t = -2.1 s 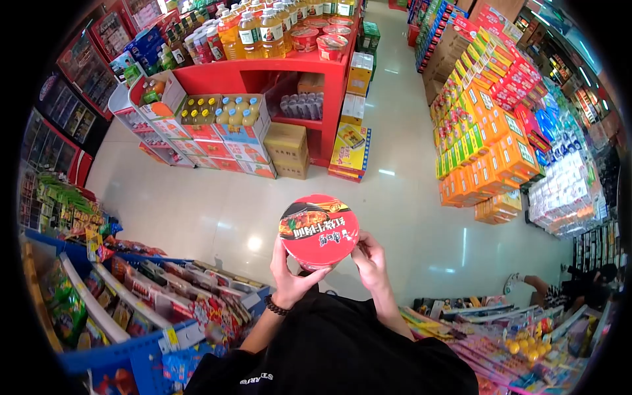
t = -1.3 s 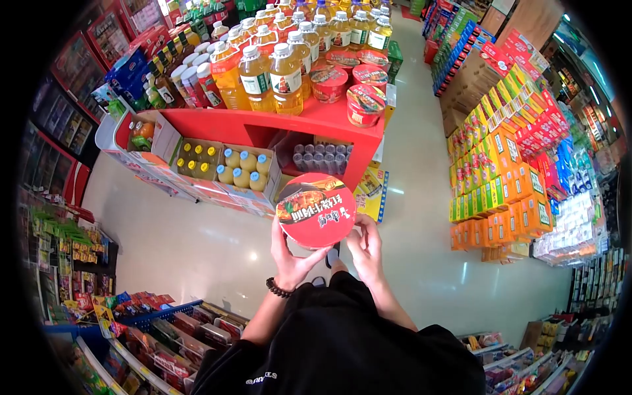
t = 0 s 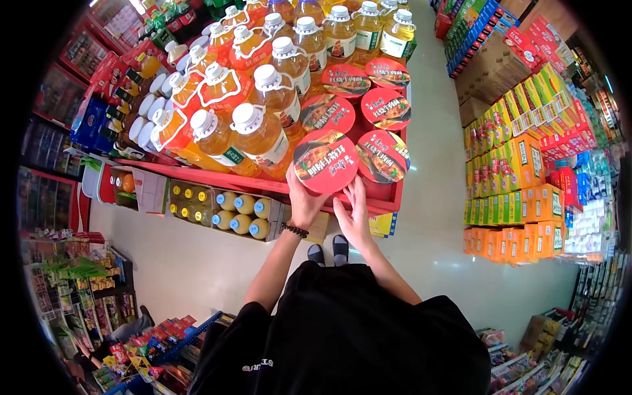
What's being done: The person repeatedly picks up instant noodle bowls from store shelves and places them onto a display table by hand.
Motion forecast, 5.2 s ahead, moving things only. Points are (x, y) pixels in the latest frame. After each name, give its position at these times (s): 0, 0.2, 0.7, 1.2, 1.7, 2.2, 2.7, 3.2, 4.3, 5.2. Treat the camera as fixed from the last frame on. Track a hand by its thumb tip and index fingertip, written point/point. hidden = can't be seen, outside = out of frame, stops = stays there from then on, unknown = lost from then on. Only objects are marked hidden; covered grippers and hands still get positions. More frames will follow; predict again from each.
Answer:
red instant noodle bowl: (326, 162) (327, 164) (331, 165) (330, 166) (321, 162) (320, 160) (316, 158) (323, 164) (332, 166) (340, 164)
red instant noodle bowl: (328, 115) (328, 115) (328, 115) (325, 115) (329, 114) (334, 115) (351, 119) (351, 119) (327, 116) (339, 119)
left hand: (334, 189)/(297, 159) (337, 193)/(296, 160) (334, 191)/(332, 158) (334, 192)/(328, 162) (334, 187)/(316, 162) (336, 183)/(315, 159) (323, 184)/(312, 156) (324, 194)/(326, 151) (323, 195)/(332, 163) (339, 192)/(358, 151)
right hand: (334, 200)/(354, 171) (335, 202)/(355, 175) (337, 189)/(358, 169) (341, 132)/(332, 118) (338, 128)/(334, 115) (341, 137)/(335, 119) (328, 172)/(322, 148) (332, 182)/(333, 163) (343, 135)/(322, 118) (376, 175)/(382, 142)

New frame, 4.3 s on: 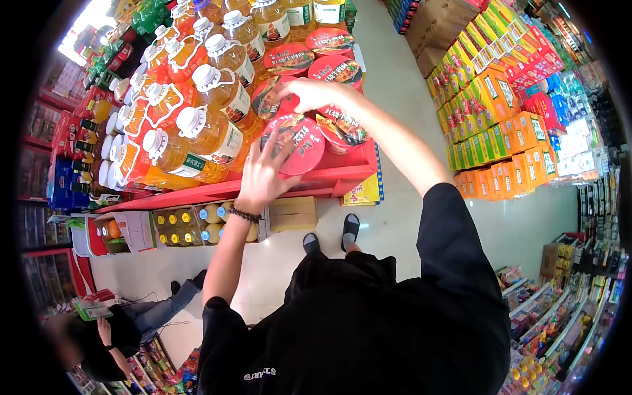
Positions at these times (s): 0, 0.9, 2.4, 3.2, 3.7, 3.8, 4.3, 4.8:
left hand: (293, 176)/(291, 142) (307, 168)/(315, 121) (304, 107)/(284, 85) (296, 109)/(283, 99) (287, 118)/(269, 100) (288, 118)/(268, 101) (287, 120)/(268, 103) (363, 221)/(358, 206)
right hand: (298, 111)/(272, 102) (341, 141)/(337, 106) (292, 168)/(284, 140) (304, 115)/(303, 108) (240, 84)/(246, 56) (240, 84)/(247, 57) (242, 83)/(246, 50) (385, 175)/(378, 169)

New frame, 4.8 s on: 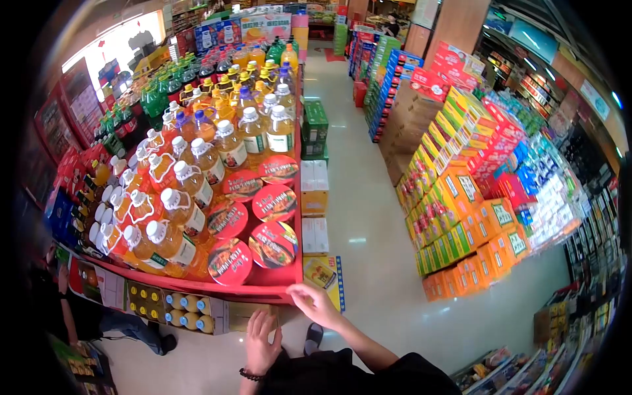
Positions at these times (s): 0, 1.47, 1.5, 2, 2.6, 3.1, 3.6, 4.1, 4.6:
right hand: (293, 297)/(289, 291) outside outside unknown

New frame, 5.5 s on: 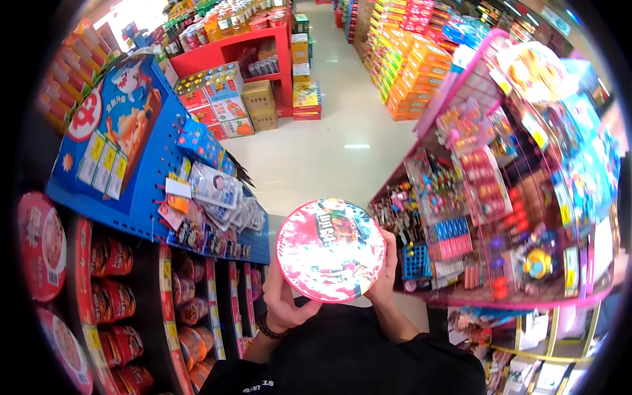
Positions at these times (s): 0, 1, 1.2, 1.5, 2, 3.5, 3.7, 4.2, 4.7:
red instant noodle bowl: (331, 250) (291, 46) (286, 37) (283, 31) (276, 10) (278, 3) stops
left hand: (322, 296)/(287, 247) (285, 47)/(269, 47) (283, 38)/(268, 39) (285, 35)/(270, 34) (275, 14)/(266, 7) (274, 1)/(273, 2) (276, 18)/(283, 18) (286, 29)/(290, 27) (306, 48)/(308, 41)
right hand: (369, 249)/(368, 228) (311, 40)/(308, 36) (303, 30)/(300, 29) (296, 26)/(295, 24) (277, 13)/(285, 6) outside (265, 18)/(263, 16) (273, 29)/(271, 30) (293, 41)/(287, 39)

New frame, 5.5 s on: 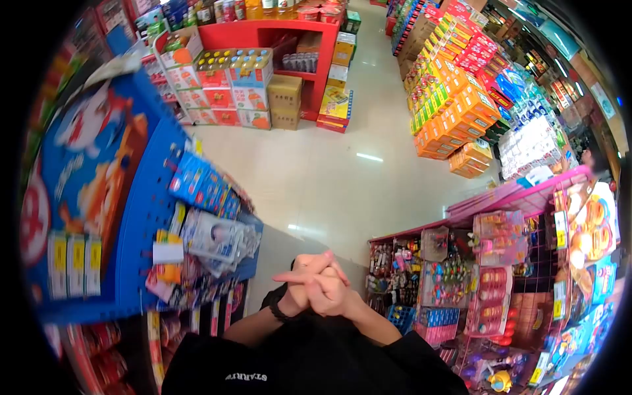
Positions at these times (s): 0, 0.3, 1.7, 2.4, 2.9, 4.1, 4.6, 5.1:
red instant noodle bowl with yellow lid patch: hidden hidden hidden hidden outside (348, 346) (366, 158) (368, 53)
left hand: (325, 268)/(340, 278) outside/(337, 390) outside outside unknown
right hand: (300, 290)/(279, 276) outside outside outside outside (368, 366)/(367, 333) (392, 180)/(386, 161) (386, 57)/(382, 58)

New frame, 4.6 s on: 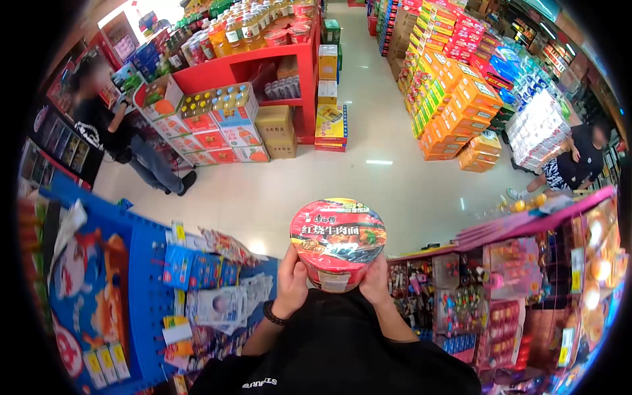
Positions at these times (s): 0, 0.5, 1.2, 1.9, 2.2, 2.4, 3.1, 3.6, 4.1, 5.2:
red instant noodle bowl with yellow lid patch: (337, 240) (336, 82) (292, 27) (283, 14) (283, 13) (284, 14) (284, 14) (284, 14) (284, 14) hidden
left hand: (300, 264)/(304, 236) (329, 96)/(312, 80) (294, 30)/(279, 23) (286, 15)/(278, 11) (286, 16)/(277, 13) (282, 13)/(274, 11) (351, 63)/(353, 62) (346, 127)/(347, 124) (347, 246)/(348, 237) outside
right hand: (367, 264)/(365, 229) (356, 84)/(355, 82) (300, 28)/(306, 22) (287, 13)/(293, 11) (287, 12)/(290, 9) (301, 14)/(301, 13) (359, 60)/(356, 59) (362, 118)/(359, 116) (361, 238)/(358, 231) outside

